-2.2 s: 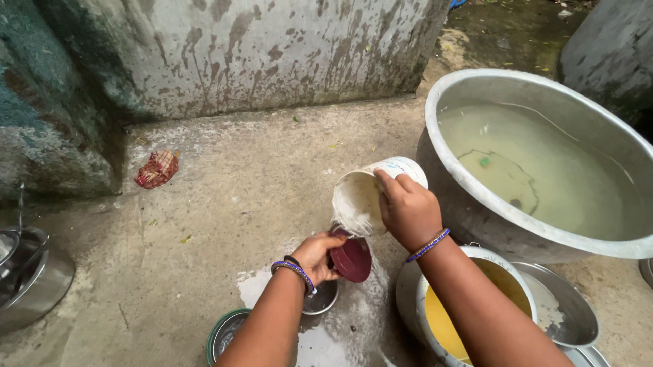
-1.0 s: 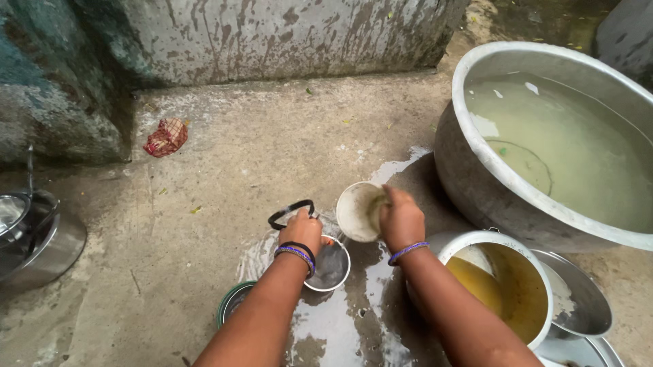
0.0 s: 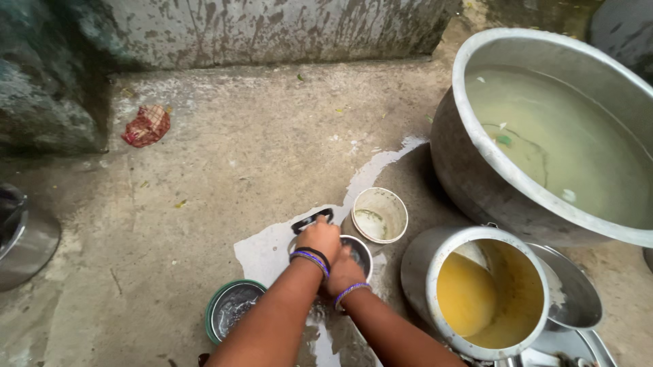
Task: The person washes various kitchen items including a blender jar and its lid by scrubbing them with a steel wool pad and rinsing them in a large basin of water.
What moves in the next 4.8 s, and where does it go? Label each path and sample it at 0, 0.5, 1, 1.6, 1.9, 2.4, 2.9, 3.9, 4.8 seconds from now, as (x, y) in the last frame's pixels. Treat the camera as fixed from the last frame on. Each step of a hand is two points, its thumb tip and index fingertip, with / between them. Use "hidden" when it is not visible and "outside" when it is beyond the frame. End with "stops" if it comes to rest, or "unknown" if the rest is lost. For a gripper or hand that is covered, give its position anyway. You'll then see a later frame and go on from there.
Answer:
maroon plastic lid: hidden hidden hidden (371, 199) (407, 216) (418, 199) (374, 112) (386, 109) (392, 171)
black rubber gasket ring: (311, 220) (307, 223) (300, 223) hidden hidden hidden (349, 113) (359, 108) hidden
steel blender jar with black base: (350, 260) (347, 262) (348, 254) (462, 237) (572, 222) (498, 158) (439, 149) (455, 121) (474, 120)
left hand: (342, 249)/(333, 240) (328, 240)/(328, 235) (321, 237)/(317, 233) (369, 174)/(382, 163) (398, 179)/(416, 172) (414, 123)/(423, 136) (400, 111)/(376, 133) (409, 108)/(390, 124) (401, 128)/(409, 140)
right hand: (316, 271)/(331, 261) (318, 293)/(329, 287) (332, 285)/(334, 282) (488, 194)/(474, 205) (607, 179)/(595, 199) (498, 105)/(473, 119) (527, 147)/(514, 148) (419, 140)/(423, 125) (450, 120)/(456, 95)

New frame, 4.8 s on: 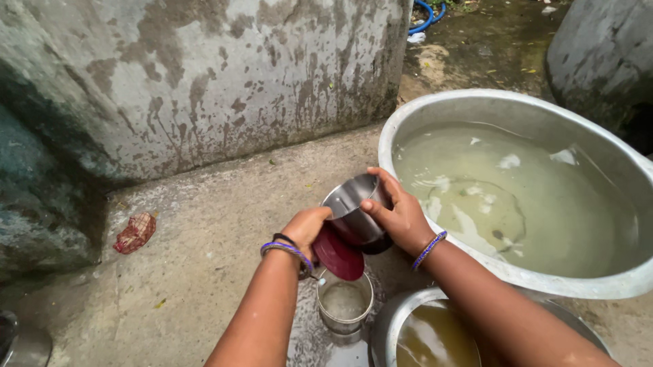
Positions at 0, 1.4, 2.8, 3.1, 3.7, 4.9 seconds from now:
maroon plastic lid: (338, 252) (348, 267) hidden hidden (337, 265) (328, 264)
black rubber gasket ring: hidden hidden (300, 201) (322, 180) hidden hidden
steel blender jar with black base: (360, 212) (355, 220) (346, 226) (366, 232) (345, 227) (335, 226)
left hand: (337, 209)/(350, 218) (327, 200)/(337, 222) (329, 187)/(329, 215) (345, 176)/(337, 198) (301, 197)/(317, 215) (290, 200)/(301, 217)
right hand: (368, 201)/(375, 173) (383, 190)/(373, 199) (348, 225)/(360, 195) (372, 201)/(364, 177) (474, 202)/(459, 203) (407, 175)/(399, 187)

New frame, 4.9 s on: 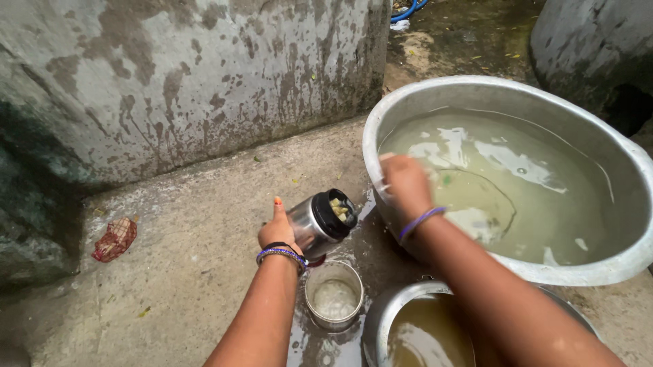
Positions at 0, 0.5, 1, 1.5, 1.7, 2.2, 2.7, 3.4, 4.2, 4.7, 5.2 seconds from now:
maroon plastic lid: (316, 261) (335, 263) (321, 225) (303, 173) (304, 185) (315, 183) (282, 198) (339, 217) (310, 233) hidden hidden
black rubber gasket ring: hidden hidden (268, 220) (276, 171) (280, 186) (288, 182) (236, 214) (302, 209) (271, 207) (260, 224) (272, 222)
steel blender jar with black base: (321, 222) (339, 225) (331, 223) (335, 213) (340, 220) (344, 234) (408, 143) (439, 187) (354, 161) (323, 211) (333, 222)
left hand: (273, 198)/(286, 215) (294, 201)/(314, 215) (290, 192)/(299, 215) (342, 186)/(315, 202) (332, 185)/(314, 208) (314, 185)/(315, 192) (272, 175)/(275, 179) (333, 206)/(334, 189) (290, 180)/(305, 199) (294, 204)/(295, 216) (302, 212)/(300, 220)
right hand: (393, 166)/(385, 178) (393, 171)/(376, 179) (356, 209)/(358, 205) (452, 169)/(446, 169) (463, 192)/(453, 196) (326, 202)/(344, 175) (399, 187)/(422, 169) (458, 167)/(457, 182) (367, 202)/(378, 187) (328, 238)/(323, 183) (312, 232)/(310, 219)

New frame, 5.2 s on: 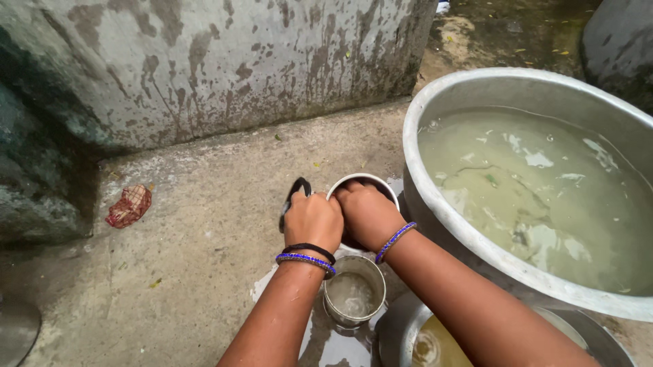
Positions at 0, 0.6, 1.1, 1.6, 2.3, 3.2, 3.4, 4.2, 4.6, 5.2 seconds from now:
maroon plastic lid: hidden hidden (361, 229) (388, 230) (334, 265) (248, 299) (246, 311) (190, 329) (171, 341) (163, 342)
black rubber gasket ring: (296, 201) (294, 185) (342, 191) (344, 200) (347, 213) hidden hidden hidden hidden hidden
steel blender jar with black base: (361, 209) (355, 209) (492, 176) (494, 190) (441, 165) (91, 284) (117, 276) outside outside outside
left hand: (330, 194)/(325, 202) (322, 185)/(318, 196) (366, 205)/(372, 184) (384, 203)/(389, 189) (363, 223)/(341, 191) (219, 245)/(231, 249) (226, 242)/(240, 247) (63, 354)/outside (36, 357)/(86, 353) outside
right hand: (338, 217)/(337, 202) (359, 268)/(364, 244) (515, 160)/(508, 162) (495, 189)/(504, 189) (482, 140)/(494, 135) (246, 264)/(261, 218) (272, 268)/(232, 275) (190, 326)/(192, 306) (168, 338)/(174, 317) (158, 343)/(167, 320)

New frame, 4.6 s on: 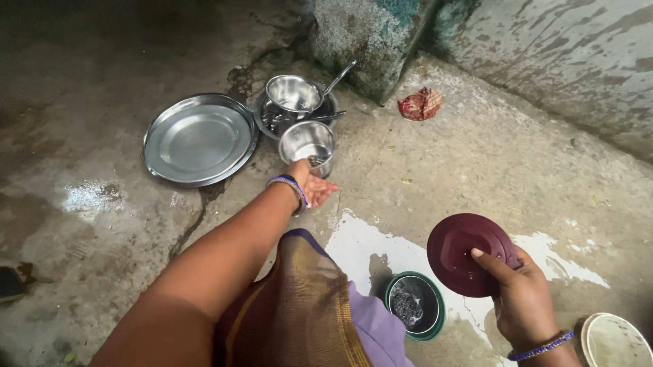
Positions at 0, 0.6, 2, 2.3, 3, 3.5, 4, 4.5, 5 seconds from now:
maroon plastic lid: (470, 255) (460, 249) outside outside outside outside outside outside outside
black rubber gasket ring: hidden hidden outside outside outside (628, 237) outside outside outside
steel blender jar with black base: (307, 149) (274, 160) (365, 204) hidden hidden hidden hidden hidden hidden
left hand: (312, 164)/(332, 187) (281, 171)/(308, 184) outside outside outside (622, 211)/(605, 244) outside outside outside
right hand: (480, 253)/(481, 240) (465, 248)/(468, 236) outside outside outside outside outside outside outside

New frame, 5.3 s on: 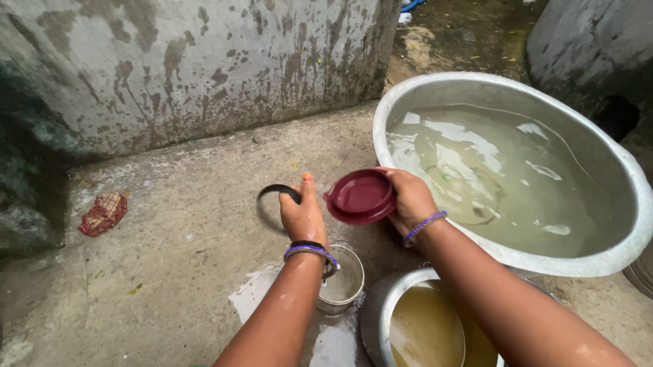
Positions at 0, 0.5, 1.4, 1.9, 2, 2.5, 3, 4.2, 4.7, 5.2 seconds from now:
maroon plastic lid: (361, 197) (376, 195) (356, 197) (354, 190) (355, 193) (341, 189) (347, 191) (343, 197) (354, 200) (361, 194)
black rubber gasket ring: (280, 207) (349, 213) (315, 201) (330, 215) (327, 215) (347, 227) (324, 186) hidden (362, 229) (329, 215)
left hand: (308, 175)/(306, 191) (354, 180)/(356, 179) (338, 187)/(339, 180) (322, 180)/(333, 180) (324, 180)/(329, 178) (298, 159)/(333, 163) (339, 177)/(343, 155) (319, 181)/(338, 161) (327, 185)/(344, 172) (327, 175)/(351, 177)
right hand: (391, 172)/(375, 171) (476, 180)/(467, 186) (337, 231)/(361, 213) (374, 186)/(366, 180) (379, 188)/(375, 175) (354, 213)/(354, 201) (343, 193)/(354, 177) (404, 174)/(396, 188) (430, 154)/(414, 157) (377, 176)/(375, 171)

